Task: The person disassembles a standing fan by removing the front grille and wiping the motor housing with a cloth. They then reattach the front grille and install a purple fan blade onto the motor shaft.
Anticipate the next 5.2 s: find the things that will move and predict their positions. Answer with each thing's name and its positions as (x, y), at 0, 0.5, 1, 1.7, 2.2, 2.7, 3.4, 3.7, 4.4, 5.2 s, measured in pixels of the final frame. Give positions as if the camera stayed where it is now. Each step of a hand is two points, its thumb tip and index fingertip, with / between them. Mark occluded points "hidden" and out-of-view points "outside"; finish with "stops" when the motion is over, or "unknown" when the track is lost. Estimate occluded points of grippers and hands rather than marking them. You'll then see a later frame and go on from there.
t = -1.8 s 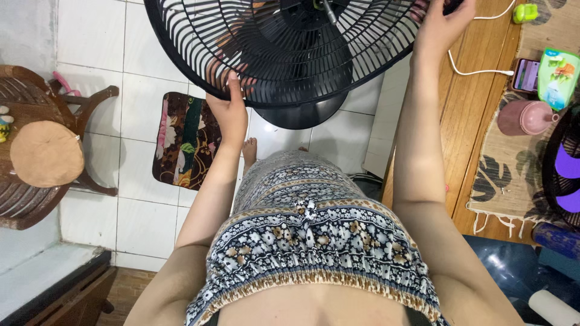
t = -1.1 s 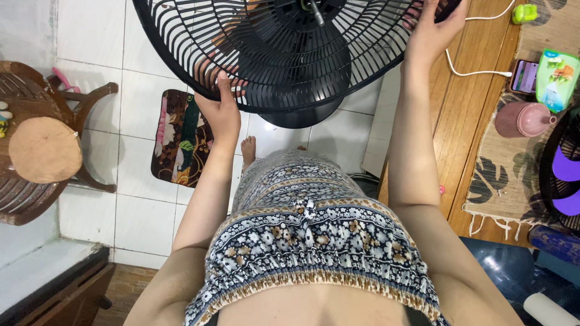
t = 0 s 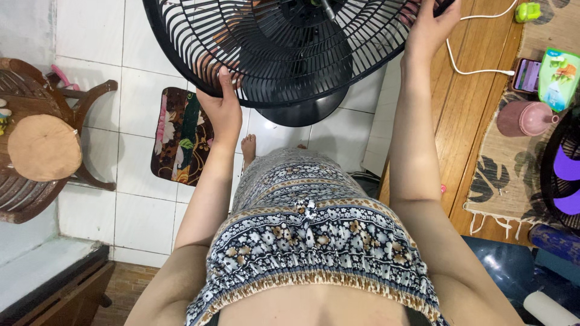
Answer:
black round fan grille: (295, 25) (292, 24) (292, 27) (290, 27) (289, 27) (291, 35) (292, 35) (287, 35) (293, 32) (290, 29)
left hand: (225, 69)/(222, 62) (225, 67)/(222, 61) (224, 69)/(221, 63) (218, 70)/(209, 60) (200, 60)/(181, 45) (170, 61)/(137, 39) (173, 22)/(146, 3) (167, 5)/(152, 9) outside/(168, 1) (179, 6)/(170, 2)
right hand: outside outside/(429, 0) outside outside/(433, 1) (430, 2)/outside (457, 31)/(459, 22) (433, 4)/(450, 3) (407, 9)/(419, 10) (405, 18)/(414, 12) (410, 8)/(419, 4)

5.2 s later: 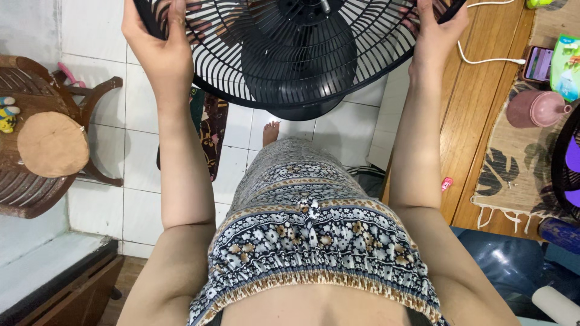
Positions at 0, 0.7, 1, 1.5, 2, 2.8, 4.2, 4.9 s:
black round fan grille: (297, 20) (294, 18) (294, 17) (294, 18) (294, 17) (298, 19) (306, 23) (313, 37)
left hand: outside (177, 4)/outside (178, 5)/outside (178, 8)/(167, 0) (180, 11)/outside (185, 13)/outside (201, 16)/(178, 3) (306, 48)/(315, 25)
right hand: outside outside outside outside outside outside (325, 2)/outside (321, 7)/(341, 10)

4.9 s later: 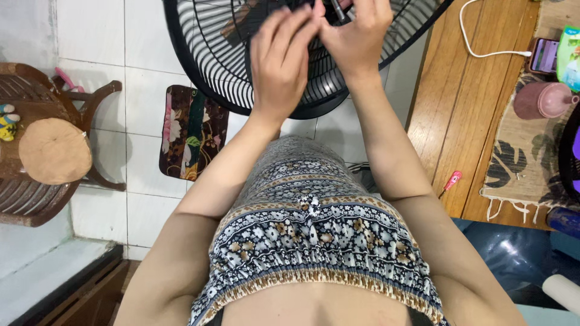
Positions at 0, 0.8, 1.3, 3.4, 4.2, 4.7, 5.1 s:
black round fan grille: (313, 32) (313, 24) (332, 29) (495, 134) (525, 161) (544, 167) (544, 167)
crumpled white wiping cloth: hidden hidden hidden hidden hidden (567, 156) (517, 98)
left hand: (305, 44)/(314, 19) (224, 13)/outside (206, 37)/outside (363, 112)/(372, 104) (415, 129)/(418, 112) (431, 116)/(422, 93) outside
right hand: (320, 1)/(340, 3) (330, 2)/outside (370, 39)/(447, 9) unknown

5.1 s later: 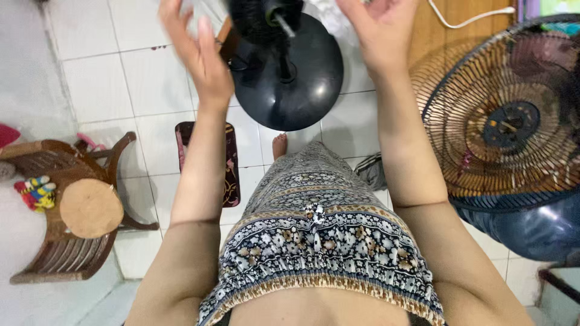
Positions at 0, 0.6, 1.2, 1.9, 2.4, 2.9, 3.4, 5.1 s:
black standing fan with motor housing: (270, 20) (240, 17) hidden hidden (268, 15) (267, 7) outside (336, 12)
crumpled white wiping cloth: (426, 59) outside (308, 20) (299, 31) (292, 51) (297, 50) outside (343, 8)
left hand: (204, 31)/(186, 6) outside unknown

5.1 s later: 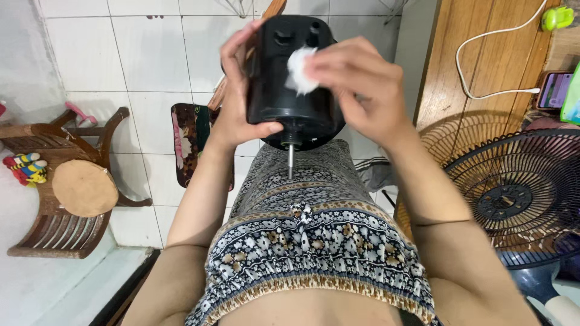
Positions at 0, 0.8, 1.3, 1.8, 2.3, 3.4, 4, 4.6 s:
black standing fan with motor housing: (290, 81) (306, 74) (305, 77) (323, 72) (301, 76) (307, 120) (306, 132) (301, 139)
crumpled white wiping cloth: (302, 71) (346, 21) (317, 86) (300, 49) (285, 16) (338, 50) (276, 51) (297, 82)
left hand: (285, 127)/(248, 35) (301, 114)/(251, 21) (309, 112)/(275, 13) (315, 103)/(287, 23) (277, 26)/(266, 5) (312, 54)/(334, 46) (258, 71)/(267, 57) (266, 96)/(278, 88)
right hand: (329, 80)/(309, 72) (346, 46)/(335, 29) (345, 91)/(317, 90) unknown

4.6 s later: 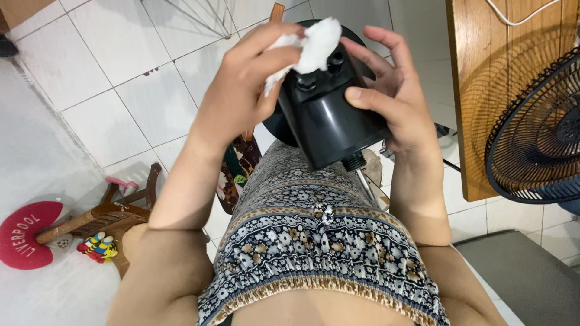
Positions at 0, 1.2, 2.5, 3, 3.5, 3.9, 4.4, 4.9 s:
black standing fan with motor housing: (331, 109) (363, 76) hidden hidden (316, 22) (316, 22) (315, 20) (307, 23)
crumpled white wiping cloth: (310, 49) (341, 98) (338, 98) (338, 56) (342, 55) (365, 41) (358, 44) (364, 37)
left hand: (283, 75)/(294, 61) (331, 118)/(349, 99) (325, 91)/(332, 77) (319, 50)/(345, 41) (320, 50)/(348, 42) (312, 65)/(299, 45) (325, 46)/(318, 16) (319, 52)/(309, 34)
right hand: (352, 96)/(369, 31) (402, 52)/(407, 18) unknown

